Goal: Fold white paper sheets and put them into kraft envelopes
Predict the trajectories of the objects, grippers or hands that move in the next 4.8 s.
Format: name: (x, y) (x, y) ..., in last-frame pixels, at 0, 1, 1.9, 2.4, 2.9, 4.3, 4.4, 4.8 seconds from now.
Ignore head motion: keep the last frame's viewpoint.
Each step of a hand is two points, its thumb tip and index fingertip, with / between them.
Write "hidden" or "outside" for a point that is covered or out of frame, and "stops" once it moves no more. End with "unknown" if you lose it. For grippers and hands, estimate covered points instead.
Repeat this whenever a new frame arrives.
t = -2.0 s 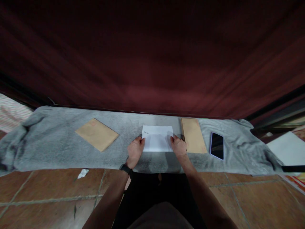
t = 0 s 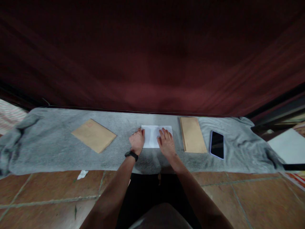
left hand: (144, 131)/(140, 133) (161, 146)/(159, 135) unknown
right hand: (159, 138)/(160, 131) (159, 143)/(158, 134) (164, 144)/(167, 135) (159, 151)/(159, 141) (164, 152)/(168, 141) (159, 135)/(161, 127) (156, 134)/(157, 128) (160, 133)/(163, 126)

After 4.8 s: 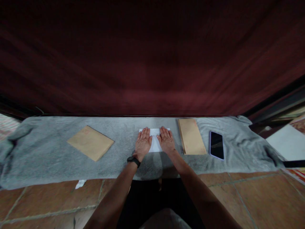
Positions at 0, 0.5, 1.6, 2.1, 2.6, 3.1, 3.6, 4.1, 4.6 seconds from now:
white paper sheet: (155, 140) (154, 140) (155, 141) (155, 140) (151, 138) (154, 146) (152, 149) stops
left hand: (151, 137)/(149, 130) (142, 139)/(139, 131) (147, 156)/(143, 145) (147, 157)/(143, 146) unknown
right hand: (158, 136)/(161, 129) (165, 135)/(169, 128) (170, 144)/(173, 139) (169, 142)/(169, 142) (157, 147)/(152, 145) (165, 157)/(161, 151) (159, 159)/(156, 152) (160, 157)/(157, 149) (152, 161)/(153, 150)

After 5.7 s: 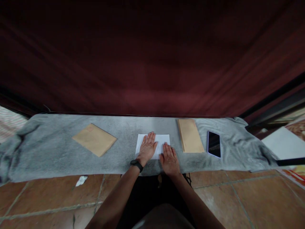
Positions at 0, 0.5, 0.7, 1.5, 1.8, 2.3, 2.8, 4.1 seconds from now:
left hand: (156, 143)/(155, 135) (155, 157)/(157, 147) (154, 164)/(156, 154) (152, 168)/(156, 158) (153, 167)/(156, 158) (157, 153)/(157, 143) (152, 144)/(151, 135) (146, 145)/(141, 137)
right hand: (162, 155)/(164, 145) (161, 156)/(164, 146) (158, 156)/(158, 147) (158, 142)/(159, 135) (161, 145)/(164, 137) (158, 154)/(156, 144) (156, 153)/(156, 144) (156, 145)/(158, 137)

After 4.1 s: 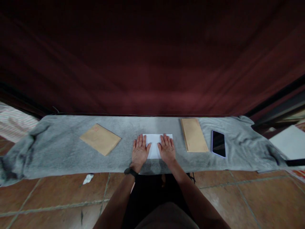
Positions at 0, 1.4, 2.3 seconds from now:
left hand: (149, 145)/(145, 136) (161, 159)/(160, 148) (156, 143)/(154, 135)
right hand: (159, 144)/(161, 136) (166, 146)/(170, 137) (166, 145)/(171, 137)

